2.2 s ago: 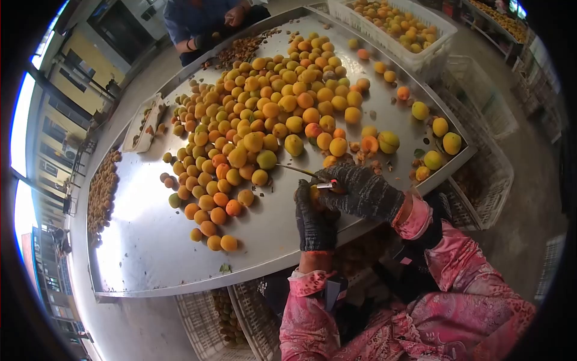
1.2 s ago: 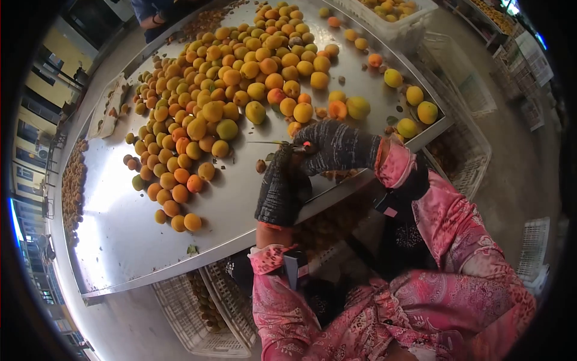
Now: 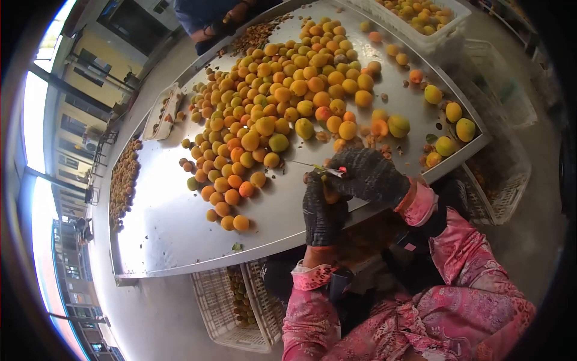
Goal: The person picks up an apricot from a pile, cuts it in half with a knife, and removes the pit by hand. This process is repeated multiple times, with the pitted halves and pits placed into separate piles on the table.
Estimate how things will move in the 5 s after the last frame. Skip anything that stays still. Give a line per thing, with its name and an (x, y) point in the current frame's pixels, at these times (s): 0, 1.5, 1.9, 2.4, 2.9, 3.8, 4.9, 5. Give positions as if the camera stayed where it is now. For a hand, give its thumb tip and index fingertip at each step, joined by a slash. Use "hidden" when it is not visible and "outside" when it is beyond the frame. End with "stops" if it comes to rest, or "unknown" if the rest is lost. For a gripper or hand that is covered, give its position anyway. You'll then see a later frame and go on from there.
curved knife with red handle: (328, 170) (322, 173) (318, 174) (321, 177) (316, 179) (317, 182) (316, 178) (321, 186)
yellow-orange apricot: (241, 223) (306, 169) (304, 175) (309, 175) (302, 178) (302, 180) (324, 193) (321, 195)
left hand: (335, 184)/(325, 173) (307, 178)/(304, 163) (310, 181)/(303, 167) (302, 177)/(306, 167) (304, 177)/(308, 174) (305, 176)/(314, 178) (309, 185)/(318, 179) (300, 184)/(316, 178)
right hand: (332, 184)/(329, 169) (339, 199)/(324, 182) (340, 198)/(320, 187) (338, 201)/(322, 188) (337, 201)/(320, 188) (332, 205)/(319, 190) (324, 208)/(317, 177) (324, 207)/(318, 176)

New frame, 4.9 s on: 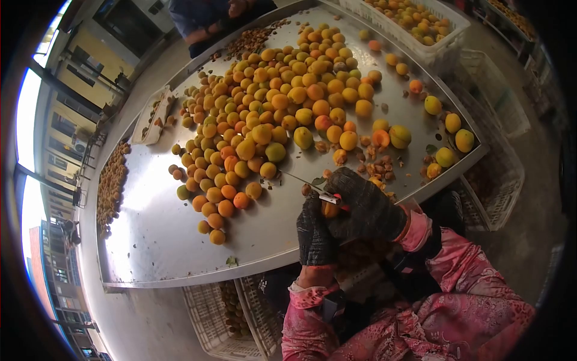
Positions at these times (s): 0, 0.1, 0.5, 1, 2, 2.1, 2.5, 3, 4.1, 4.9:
curved knife with red handle: (323, 192) (328, 200) (365, 175) (347, 179) (394, 115) (393, 120) (369, 139) (380, 118) (347, 170) (315, 186)
yellow-orange apricot: (330, 208) (327, 209) (347, 202) (330, 191) (344, 196) (341, 196) (346, 202) (337, 196) (319, 222) (319, 222)
yellow-orange apricot: (253, 190) (253, 190) (253, 190) (253, 190) (253, 190) (253, 190) (253, 190) (253, 190) (253, 190) (283, 192)
left hand: (312, 198)/(320, 191) (303, 197)/(318, 191) (355, 241)/(353, 223) (334, 194)/(343, 190) (351, 191)/(346, 179) (348, 192)/(342, 181) (351, 190)/(339, 188) (319, 179)/(341, 183) (302, 212)/(282, 198) (299, 188)/(291, 179)
right hand: (330, 223)/(324, 191) (330, 222)/(325, 190) (359, 212)/(345, 188) (350, 201)/(339, 177) (367, 128)/(357, 114) (362, 130)/(355, 118) (352, 137)/(343, 130) (358, 124)/(350, 120) (354, 189)/(352, 164) (336, 213)/(324, 201)

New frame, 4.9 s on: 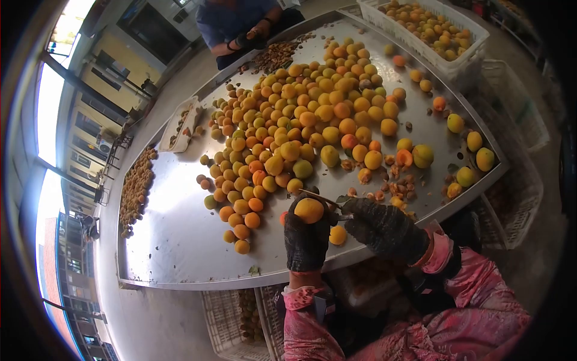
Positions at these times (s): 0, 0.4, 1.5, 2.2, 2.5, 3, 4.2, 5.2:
curved knife with red handle: (339, 207) (335, 213) (340, 213) (337, 206) (338, 206) (339, 211) (342, 210) (353, 199)
yellow-orange apricot: (308, 210) (319, 209) (323, 211) (324, 206) (323, 209) (323, 208) (325, 206) (347, 217)
left hand: (324, 207)/(317, 197) (325, 205)/(321, 198) (326, 218)/(320, 203) (311, 210)/(318, 197) (321, 211)/(324, 201) (323, 212)/(320, 197) (317, 209)/(327, 202) (348, 215)/(351, 214)
right hand: (357, 232)/(346, 221) (356, 235)/(343, 221) (362, 232)/(348, 222) (351, 240)/(337, 222) (357, 235)/(340, 217) (360, 236)/(345, 221) (357, 242)/(339, 223) (352, 233)/(344, 202)

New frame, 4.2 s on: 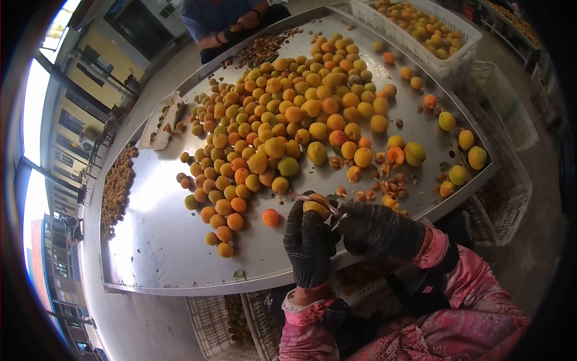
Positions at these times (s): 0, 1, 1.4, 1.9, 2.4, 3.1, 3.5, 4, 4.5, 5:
curved knife with red handle: (334, 211) (347, 199) (345, 200) (391, 253) (490, 206) (446, 156) (438, 156) (416, 142) (372, 227) (352, 200)
yellow-orange apricot: (316, 207) (339, 218) (336, 216) (337, 253) (365, 263) (368, 212) (368, 212) (363, 207) (358, 203) (353, 199)
left hand: (307, 211)/(318, 203) (341, 216)/(343, 214) (315, 206)/(334, 200) (337, 254)/(351, 239) (345, 259)/(371, 244) (348, 203)/(371, 197) (352, 201)/(367, 196) (387, 211)/(377, 200) (367, 201)/(356, 191) (362, 209)/(355, 198)
right hand: (352, 245)/(332, 226) (347, 236)/(337, 202) (341, 233)/(343, 203) (385, 283)/(384, 268) (472, 228)/(457, 215) (416, 160)/(409, 151) (407, 163)/(400, 151) (389, 158)/(383, 146) (357, 229)/(350, 213) (364, 213)/(358, 191)

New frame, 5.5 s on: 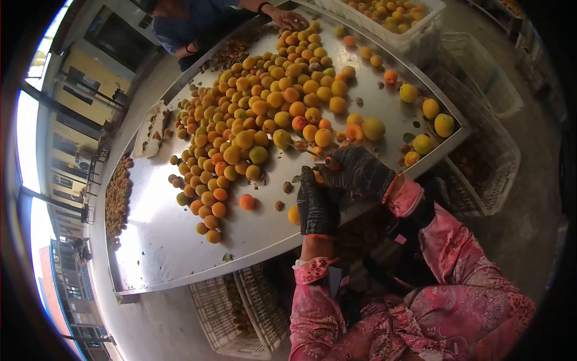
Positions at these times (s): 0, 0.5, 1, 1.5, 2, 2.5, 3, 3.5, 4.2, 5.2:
curved knife with red handle: (325, 160) (337, 151) (340, 149) (340, 151) (333, 155) (315, 179) (316, 184) (310, 186) (311, 187) (318, 183)
yellow-orange apricot: (319, 177) (313, 190) (306, 202) hidden hidden hidden hidden hidden hidden hidden
red-orange apricot: (247, 202) (247, 202) (247, 202) (247, 202) (250, 194) (290, 174) (302, 184) (293, 182) (300, 184) (322, 198)
left hand: (340, 184)/(318, 168) (309, 214)/(295, 205) (314, 210)/(298, 201) (319, 204)/(300, 186) (256, 197)/(246, 191) (286, 186)/(281, 170) (295, 190)/(295, 177) (286, 185)/(295, 174) (303, 184)/(304, 180) (331, 205)/(318, 189)
right hand: (327, 182)/(326, 170) (333, 164)/(335, 146) (338, 164)/(339, 147) (340, 166)/(341, 146) (337, 174)/(333, 154) (328, 202)/(325, 186) (335, 206)/(315, 194) (327, 211)/(308, 195) (324, 211)/(309, 199) (320, 211)/(311, 185)

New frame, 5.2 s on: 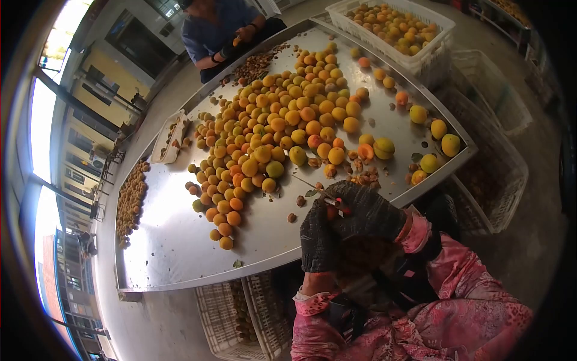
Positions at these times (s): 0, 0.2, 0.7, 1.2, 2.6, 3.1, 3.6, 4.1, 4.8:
curved knife with red handle: (328, 197) (330, 201) (350, 189) (350, 186) (341, 195) (360, 137) (351, 156) (360, 161) (375, 171)
red-orange apricot: (332, 211) (334, 216) (342, 215) (335, 208) hidden (354, 246) (348, 242) hidden hidden
orange apricot half: (365, 152) (365, 152) (365, 152) (365, 152) (365, 152) (363, 150) (355, 166) (352, 247) hidden
left hand: (339, 218)/(329, 203) (318, 204)/(328, 199) (348, 242)/(349, 230) (331, 211)/(333, 203) (335, 207)/(346, 209) (352, 247)/(355, 236) (340, 242)/(347, 230) (352, 256)/(353, 249) (326, 158)/(315, 149)
right hand: (329, 222)/(322, 198) (332, 222)/(329, 197) (353, 217)/(335, 200) (343, 212)/(334, 196) (342, 213)/(339, 192) (363, 149)/(364, 138) (357, 164)/(357, 155) (359, 246)/(351, 235) (391, 192)/(385, 173)

